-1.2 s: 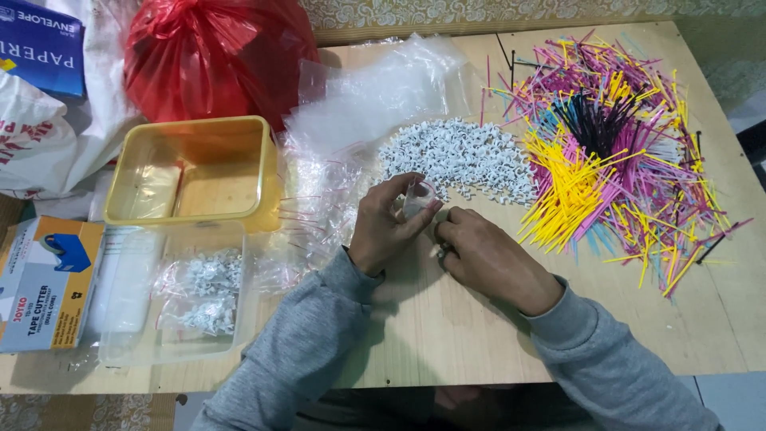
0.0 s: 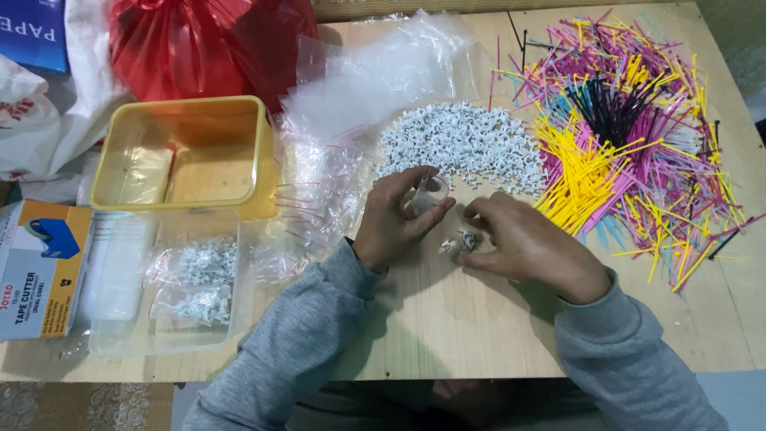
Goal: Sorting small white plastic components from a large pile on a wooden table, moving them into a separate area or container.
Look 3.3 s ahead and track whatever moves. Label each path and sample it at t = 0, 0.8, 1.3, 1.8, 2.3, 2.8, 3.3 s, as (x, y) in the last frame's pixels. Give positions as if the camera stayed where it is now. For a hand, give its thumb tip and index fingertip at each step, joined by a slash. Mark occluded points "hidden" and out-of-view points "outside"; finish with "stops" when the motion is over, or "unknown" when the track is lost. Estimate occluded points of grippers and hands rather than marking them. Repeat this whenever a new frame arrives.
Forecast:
small clear zip bag: (426, 198) (427, 198) (433, 204) (428, 199) (428, 197) (438, 211) (436, 201)
small white plastic clip: (469, 241) (457, 225) (447, 185) hidden hidden hidden hidden
small white plastic clip: (448, 245) (448, 245) (448, 245) (448, 244) (448, 244) (443, 196) hidden
left hand: (449, 203)/(439, 169) (451, 207)/(441, 173) (458, 209)/(448, 173) (448, 206)/(439, 169) (449, 206)/(440, 170) (457, 220)/(452, 179) (457, 209)/(447, 170)
right hand: (463, 256)/(469, 223) (465, 232)/(459, 222) (458, 186)/(450, 180) (453, 248)/(447, 245) (457, 243)/(454, 239) (451, 200)/(447, 191) (475, 232)/(465, 228)

